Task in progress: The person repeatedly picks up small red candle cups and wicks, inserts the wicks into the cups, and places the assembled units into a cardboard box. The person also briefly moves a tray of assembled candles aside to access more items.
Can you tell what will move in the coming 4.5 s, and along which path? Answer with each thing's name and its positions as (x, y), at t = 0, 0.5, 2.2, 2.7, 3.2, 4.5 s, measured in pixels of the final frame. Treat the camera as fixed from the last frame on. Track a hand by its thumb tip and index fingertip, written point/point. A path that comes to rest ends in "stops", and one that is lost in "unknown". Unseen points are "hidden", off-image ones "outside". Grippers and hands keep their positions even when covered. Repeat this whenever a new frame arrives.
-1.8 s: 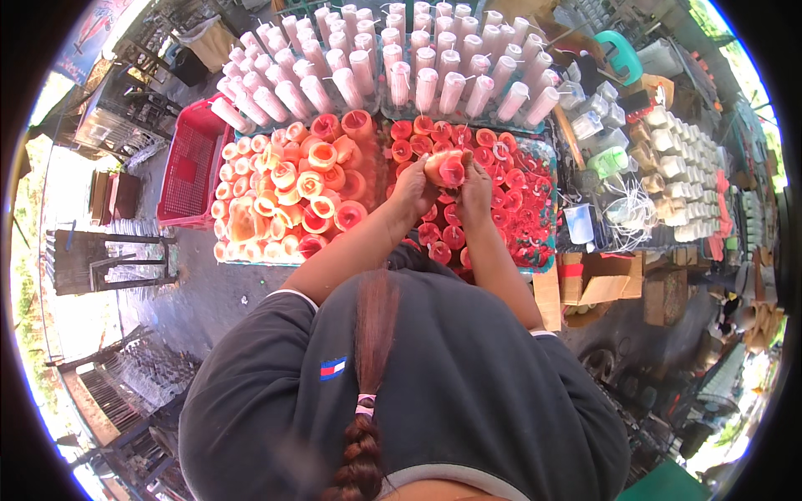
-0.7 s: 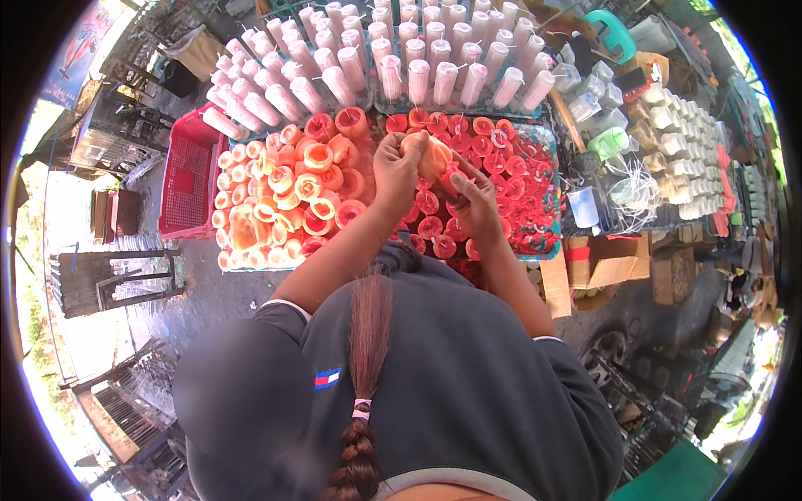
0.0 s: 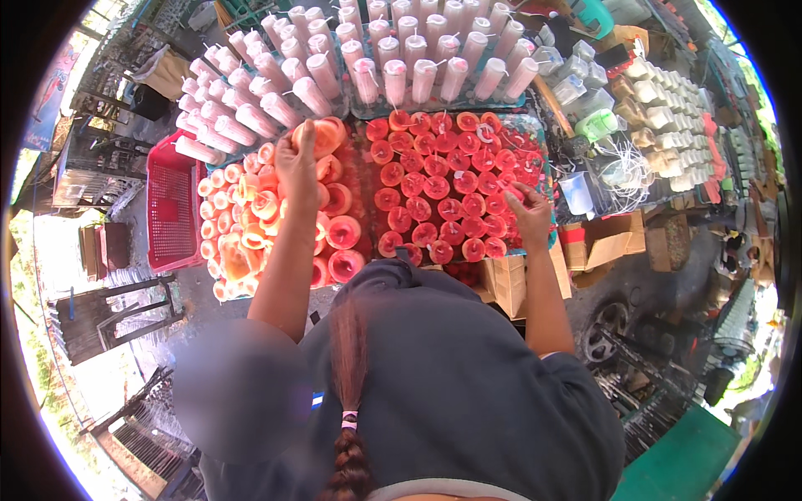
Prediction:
orange rubber candle mold: (321, 137) (284, 189) (227, 236) (233, 253) hidden hidden
small red candle: (515, 194) (520, 161) hidden hidden hidden hidden
orange rubber candle mold: hidden hidden hidden (515, 163) (513, 139) (443, 156)
small red candle: hidden hidden hidden hidden (527, 142) (445, 159)
left hand: (304, 125)/(304, 130) (300, 184)/(274, 178) (223, 227)/(226, 230) (270, 258)/(257, 257) (373, 205)/(363, 194) (434, 149)/(439, 149)
right hand: (508, 194)/(512, 183) (512, 167)/(517, 152) (500, 174)/(508, 152) (511, 159)/(508, 153) (506, 144)/(522, 127) (467, 147)/(443, 151)

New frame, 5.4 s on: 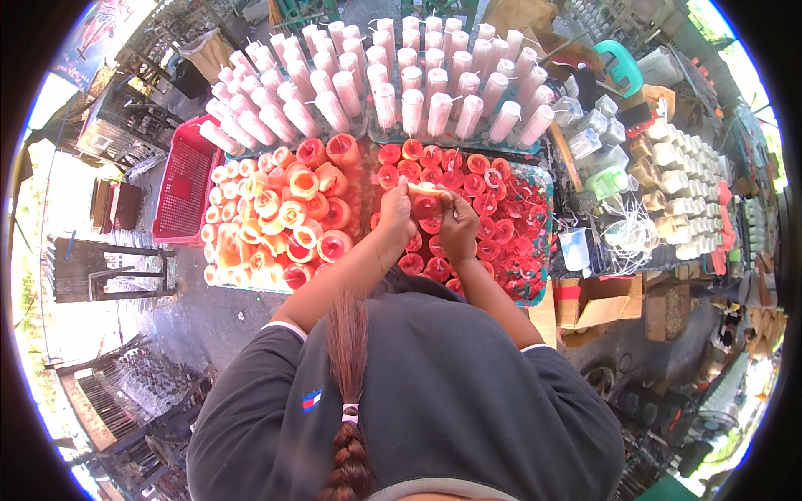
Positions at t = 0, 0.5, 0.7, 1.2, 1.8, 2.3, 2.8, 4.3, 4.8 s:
orange rubber candle mold: (426, 195) (433, 211) (430, 206) (431, 204) (425, 203) (346, 157) (303, 188) hidden hidden
small red candle: (426, 205) (440, 237) (441, 225) (426, 232) (425, 234) (420, 256) (519, 224) hidden hidden
orange mold with red candle inside: hidden hidden hidden hidden hidden hidden hidden (468, 212) (428, 197)
left hand: (400, 175)/(416, 178) (419, 190)/(439, 201) (436, 191)/(440, 201) (432, 179)/(427, 189) (421, 169)/(420, 180) (323, 137)/(335, 145) (304, 182)/(302, 179) (404, 220)/(397, 212) (431, 207)/(422, 186)
right hand: (443, 195)/(441, 185) (446, 199)/(437, 197) (455, 193)/(440, 206) (429, 225)/(413, 223) (431, 237)/(419, 225) (429, 261)/(419, 240) (519, 236)/(517, 210) (462, 232)/(463, 196) (439, 194)/(434, 177)

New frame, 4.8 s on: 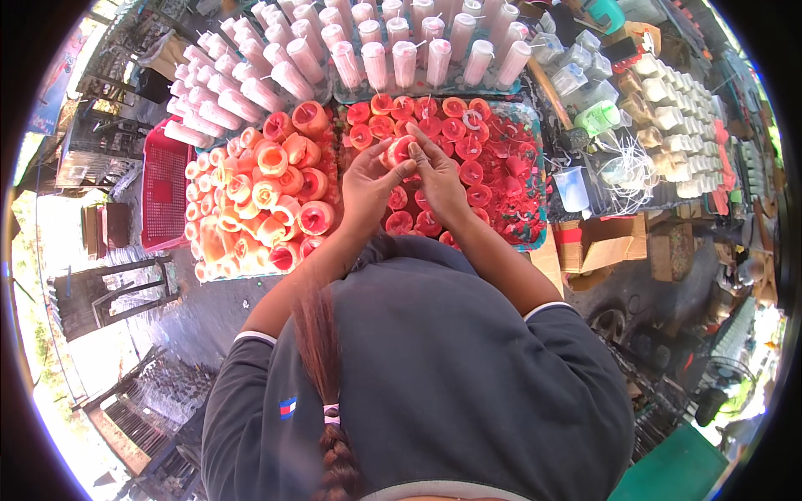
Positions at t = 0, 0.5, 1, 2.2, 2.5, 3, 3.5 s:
orange mold with red candle inside: (402, 152) (404, 144) (401, 149) (396, 151) (397, 157) (399, 151) (390, 163)
left hand: (406, 161)/(394, 141) (394, 149)/(386, 127) (402, 150)/(397, 134) (398, 153)/(391, 138) (397, 164)/(392, 139) (387, 148)/(395, 145) (361, 146)/(385, 146)
right hand: (413, 147)/(407, 130) (430, 134)/(403, 133) (413, 141)/(397, 140) (408, 142)/(403, 133) (416, 139)/(396, 136) (420, 140)/(403, 139) (407, 158)/(398, 160)

